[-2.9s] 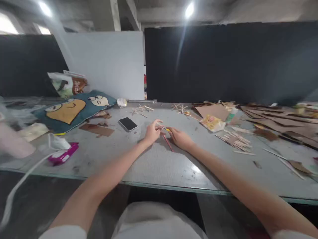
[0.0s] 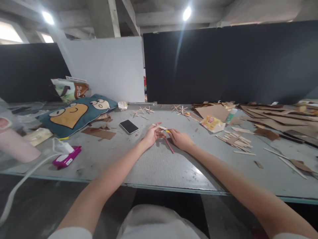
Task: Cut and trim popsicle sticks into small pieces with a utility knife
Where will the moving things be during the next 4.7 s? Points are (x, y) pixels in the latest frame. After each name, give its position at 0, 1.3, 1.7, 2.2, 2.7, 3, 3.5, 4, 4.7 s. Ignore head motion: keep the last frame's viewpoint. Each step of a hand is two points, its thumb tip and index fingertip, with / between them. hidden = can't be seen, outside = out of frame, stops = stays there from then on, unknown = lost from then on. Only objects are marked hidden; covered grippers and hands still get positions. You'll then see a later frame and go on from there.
wooden popsicle stick: (162, 128) (163, 130) (162, 126) (154, 125) (157, 126) (158, 127) (158, 126) (159, 126) (160, 129)
left hand: (187, 124)/(190, 122) (192, 129)/(191, 129) (198, 127)/(194, 129) (190, 126)/(184, 122) (190, 129)/(183, 119) (191, 130)/(184, 119) (191, 130)/(185, 119) (191, 132)/(188, 119) (189, 133)/(189, 121)

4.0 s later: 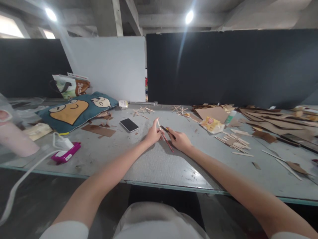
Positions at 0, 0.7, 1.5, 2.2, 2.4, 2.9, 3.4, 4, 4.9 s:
yellow and black utility knife: (169, 132) (168, 131) (168, 131) (168, 129) (169, 128) (183, 120) (185, 120) (177, 122) (186, 125)
red pencil: (168, 143) (168, 143) (168, 143) (168, 143) (168, 143) (168, 143) (167, 144) (160, 144) hidden
wooden popsicle stick: (158, 124) (160, 127) (160, 128) (159, 125) (159, 125) hidden hidden hidden (163, 129)
left hand: (191, 132)/(188, 119) (189, 133)/(189, 120) (187, 133)/(188, 121) (188, 130)/(187, 121) (188, 130)/(189, 122) (193, 134)/(193, 137) (191, 135)/(195, 139) (193, 135)/(196, 136) (193, 135)/(193, 138)
right hand: (196, 134)/(193, 129) (197, 134)/(193, 129) (197, 135)/(193, 129) (197, 130)/(192, 130) (197, 129)/(194, 128) (208, 126)/(208, 121) (208, 124)/(207, 121) (208, 126)/(209, 116) (207, 122)/(205, 123)

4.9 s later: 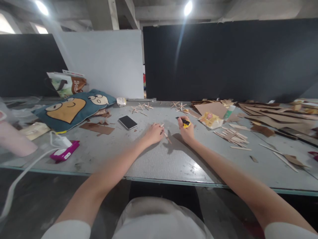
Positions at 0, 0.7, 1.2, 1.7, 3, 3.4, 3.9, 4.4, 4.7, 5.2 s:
yellow and black utility knife: (184, 122) (183, 112) (174, 116) (176, 119) (174, 124) (176, 123) (175, 123) (176, 122) (177, 118) (169, 120)
wooden popsicle stick: (162, 126) (167, 133) (168, 131) (166, 131) (164, 131) (158, 127) (158, 126) (157, 126) (156, 124) (155, 121)
left hand: (191, 132)/(192, 135) (200, 138)/(194, 132) (199, 136)/(193, 133) (198, 134)/(191, 133) (191, 131)/(191, 128) (180, 126)/(181, 123) (181, 126)/(183, 124) (180, 127)/(183, 125) (182, 125)/(185, 123) (191, 126)/(188, 119)
right hand: (206, 119)/(204, 120) (203, 110)/(208, 112) (196, 105)/(202, 115) (200, 108)/(205, 119) (197, 110)/(203, 120) (197, 111)/(204, 119) (196, 111)/(204, 118) (198, 113)/(206, 119) (206, 107)/(204, 118) (198, 111)/(192, 119)

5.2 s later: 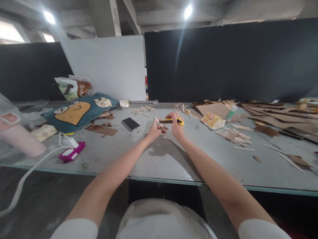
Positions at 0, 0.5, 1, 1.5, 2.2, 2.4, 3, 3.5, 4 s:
yellow and black utility knife: (172, 121) (170, 125) (169, 128) stops
left hand: (193, 127)/(191, 121) (188, 123)/(183, 117) (189, 124)/(186, 119) (191, 127)/(188, 122) (191, 130)/(188, 123) (192, 127)/(188, 122) (189, 126)/(186, 120) stops

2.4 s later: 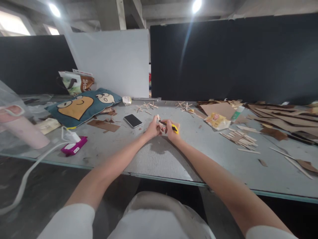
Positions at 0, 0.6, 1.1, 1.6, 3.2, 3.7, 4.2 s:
yellow and black utility knife: (171, 127) (170, 127) (170, 127) (171, 127) (161, 126) (165, 125) (169, 123)
wooden popsicle stick: (158, 119) (158, 116) (158, 116) (157, 117) hidden (149, 114) (154, 116)
right hand: (193, 119)/(188, 124) (194, 120)/(187, 122) (196, 118)/(187, 120) (196, 118)/(188, 120) (182, 124)/(180, 122) (186, 120)/(184, 120) (193, 116)/(190, 118)

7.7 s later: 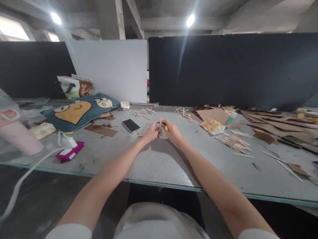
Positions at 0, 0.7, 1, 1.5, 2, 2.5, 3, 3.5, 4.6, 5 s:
left hand: (190, 129)/(191, 124) (192, 129)/(191, 123) (192, 127)/(191, 122) (187, 127)/(189, 128) (183, 124)/(187, 123) (188, 126)/(188, 127) stops

